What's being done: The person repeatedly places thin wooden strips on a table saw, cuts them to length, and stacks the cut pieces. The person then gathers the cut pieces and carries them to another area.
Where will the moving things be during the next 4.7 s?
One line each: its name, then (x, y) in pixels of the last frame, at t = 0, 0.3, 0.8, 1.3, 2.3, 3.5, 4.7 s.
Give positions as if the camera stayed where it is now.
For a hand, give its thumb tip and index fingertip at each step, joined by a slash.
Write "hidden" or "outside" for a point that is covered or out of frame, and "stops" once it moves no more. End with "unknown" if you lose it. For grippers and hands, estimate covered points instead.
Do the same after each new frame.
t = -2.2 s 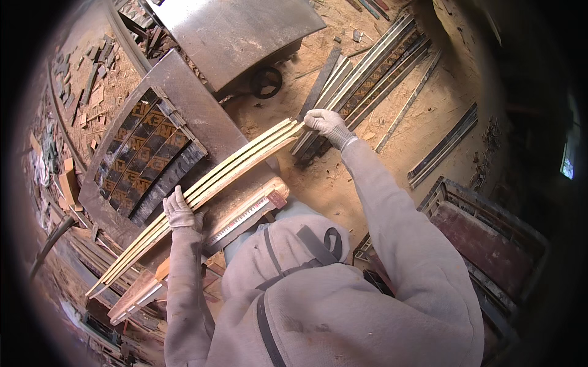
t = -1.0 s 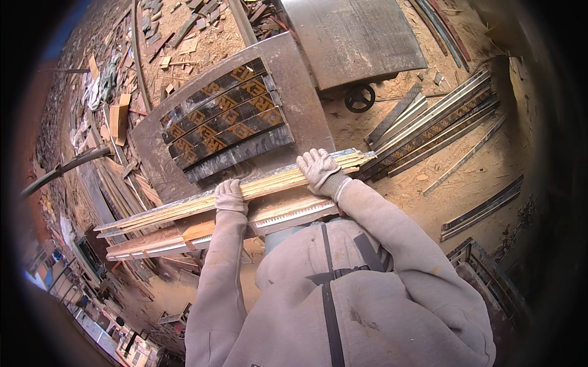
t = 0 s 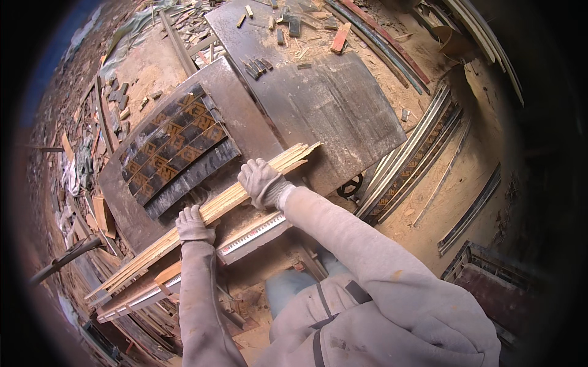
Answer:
bundle of long plywood strips: (211, 210) (175, 134) (182, 145) (181, 144) (167, 237) outside (382, 229)
sliding saw table with ruler fence: (188, 161) (170, 115) (172, 120) (171, 117) (195, 165) (225, 206) (225, 206)
left hand: (213, 221)/(194, 202) (179, 156)/(161, 138) (184, 166)/(167, 149) (183, 162)/(168, 145) (209, 222)/(196, 207) outside (296, 287)/(284, 276)
right hand: (250, 184)/(248, 176) (209, 112)/(208, 104) (217, 127)/(216, 117) (214, 128)/(216, 114) (251, 193)/(242, 178) (362, 352)/(354, 329) (479, 150)/(455, 153)

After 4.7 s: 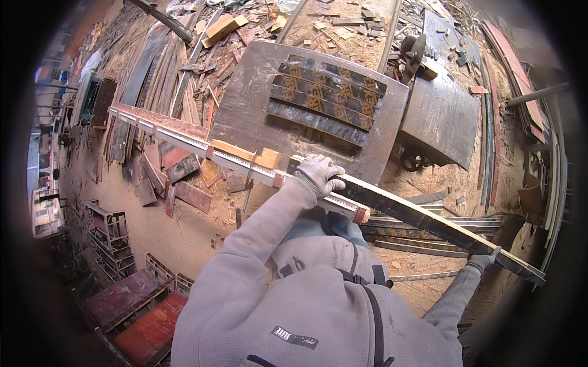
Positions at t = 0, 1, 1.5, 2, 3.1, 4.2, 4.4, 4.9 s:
bundle of long plywood strips: (418, 217) (385, 182) (389, 182) (385, 183) (383, 179) (383, 178) (422, 210) (449, 131)
bunch of short black plywood pieces: hidden hidden hidden hidden hidden hidden (336, 156) (345, 82)
sliding saw table with ruler fence: (311, 119) (311, 119) (317, 110) (327, 111) (327, 107) (328, 104) (327, 105) (326, 50)
left hand: (341, 185)/(340, 170) (332, 150)/(334, 142) (334, 152)/(334, 147) (334, 154)/(333, 150) (333, 153)/(333, 149) (331, 150)/(329, 147) (332, 149)/(329, 145) (346, 86)/(344, 79)
right hand: (500, 246)/(485, 234) (454, 210)/(440, 206) (449, 211)/(437, 203) (431, 203)/(439, 209) (416, 200)/(417, 189) (412, 200)/(415, 188) (412, 211)/(414, 198) (440, 136)/(439, 127)

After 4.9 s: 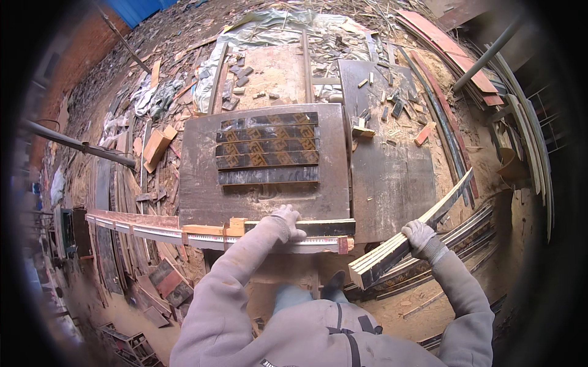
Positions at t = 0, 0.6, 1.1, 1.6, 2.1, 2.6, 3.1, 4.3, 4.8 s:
bundle of long plywood strips: (418, 234) (410, 215) (403, 209) (371, 247) (371, 257) (382, 275) (371, 276) (375, 273) (369, 274)
bunch of short black plywood pieces: (301, 228) (287, 170) (287, 180) stops
sliding saw table with ruler fence: (266, 172) (287, 231) (287, 231) (287, 231) (287, 231) (287, 231) (287, 231) (302, 238) (306, 244)
left hand: (305, 238)/(299, 221) (284, 184)/(279, 168) (292, 185)/(286, 167) (276, 273)/(279, 273) (264, 280)/(268, 280) (317, 279)/(312, 272) (307, 283)/(305, 273) (315, 277)/(311, 274) (314, 278)/(312, 273)
right hand: (410, 244)/(407, 237) (407, 220)/(401, 210) (402, 215)/(396, 207) (353, 257)/(347, 244) (403, 240)/(401, 235) (414, 272)/(413, 267) (405, 273)/(402, 265) (395, 268)/(394, 262) (393, 273)/(391, 262)

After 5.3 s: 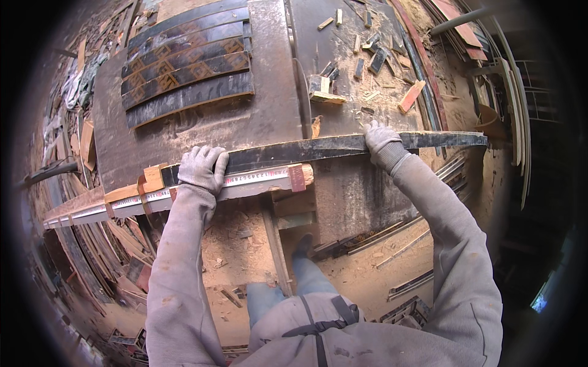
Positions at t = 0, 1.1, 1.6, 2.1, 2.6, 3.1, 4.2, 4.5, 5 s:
bundle of long plywood strips: (331, 147) (396, 155) (383, 188) (370, 236) (375, 268) (369, 263) (361, 244) (358, 242) (355, 240)
bunch of short black plywood pieces: hidden (238, 143) (262, 230) (202, 157) (223, 145) (222, 157) (193, 161) stops
sliding saw table with ruler fence: (202, 87) (198, 82) (212, 153) (213, 224) stops
left hand: (225, 159)/(222, 154) (243, 135)/(233, 127) (273, 209)/(260, 193) (209, 137)/(200, 117) (218, 131)/(211, 114) (219, 131)/(217, 114) (217, 167)/(229, 160) (220, 175)/(229, 169) (220, 194)/(229, 186)
right hand: (375, 153)/(369, 134) (376, 161)/(372, 145) (375, 195)/(371, 182) (367, 242)/(366, 229) (369, 271)/(371, 258) (366, 264)/(366, 251) (361, 248)/(358, 234) (358, 247)/(355, 232) (351, 246)/(352, 230)

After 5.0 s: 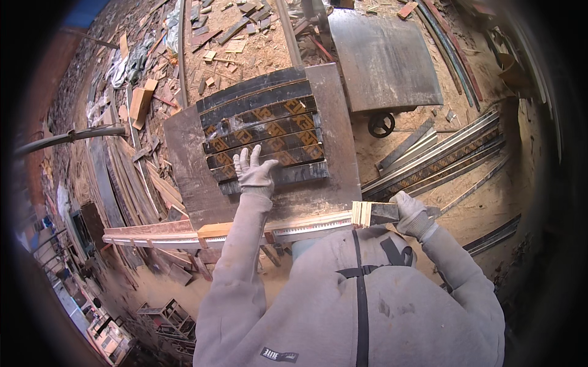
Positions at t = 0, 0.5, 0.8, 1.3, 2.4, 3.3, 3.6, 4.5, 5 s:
bundle of long plywood strips: (397, 213) (363, 203) (361, 198) (381, 199) (375, 217) (362, 154) (357, 149) (356, 134) (354, 120)
sliding saw table with ruler fence: (264, 154) (264, 154) (264, 154) (264, 154) (264, 154) (250, 118) (251, 114) (243, 103) (238, 90)
left hand: (266, 169)/(274, 161) (299, 222)/(283, 197) (267, 227)/(259, 205) (280, 227)/(289, 208) (283, 240)/(284, 221) (271, 169)/(267, 162) (269, 160)/(265, 155) (263, 145)/(258, 143) (259, 130)/(252, 129)
right hand: (393, 219)/(393, 202) (345, 211)/(341, 199) (372, 208)/(364, 183) (402, 197)/(399, 190) (400, 218)/(396, 203) (383, 146)/(384, 141) (391, 147)/(387, 134) (394, 140)/(387, 119) (382, 127)/(377, 112)

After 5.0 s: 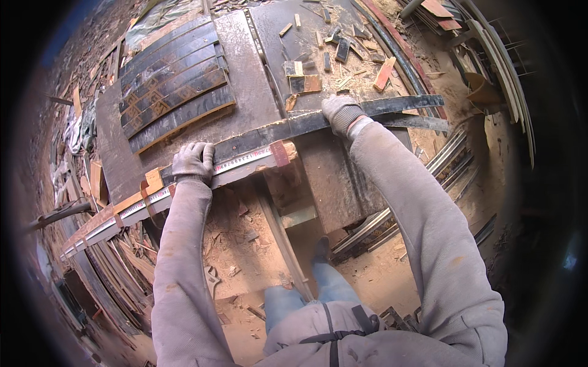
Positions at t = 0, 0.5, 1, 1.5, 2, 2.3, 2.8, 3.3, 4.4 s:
bundle of long plywood strips: (308, 123) (372, 126) (383, 175) (376, 168) (335, 178) (338, 192) (380, 212) (347, 240) (342, 225)
bunch of short black plywood pieces: hidden (225, 134) (245, 183) (216, 172) (217, 198) stops
small plywood offcuts: hidden hidden hidden hidden (282, 225) (286, 240) (205, 207) hidden hidden
sliding saw table with ruler fence: (186, 106) (186, 99) (201, 140) (230, 213) stops
left hand: (211, 146)/(205, 147) (208, 131)/(201, 135) (249, 193)/(234, 178) (204, 201)/(188, 184) (281, 224)/(278, 216) (282, 246)/(276, 228) (209, 242)/(221, 210) (276, 277)/(264, 263) (247, 279)/(240, 274)
right hand: (338, 127)/(331, 113) (348, 124)/(347, 115) (372, 182)/(374, 166) (357, 174)/(352, 161) (316, 194)/(307, 184) (352, 168)/(345, 161) (399, 220)/(398, 206) (361, 235)/(359, 225) (388, 217)/(391, 200)

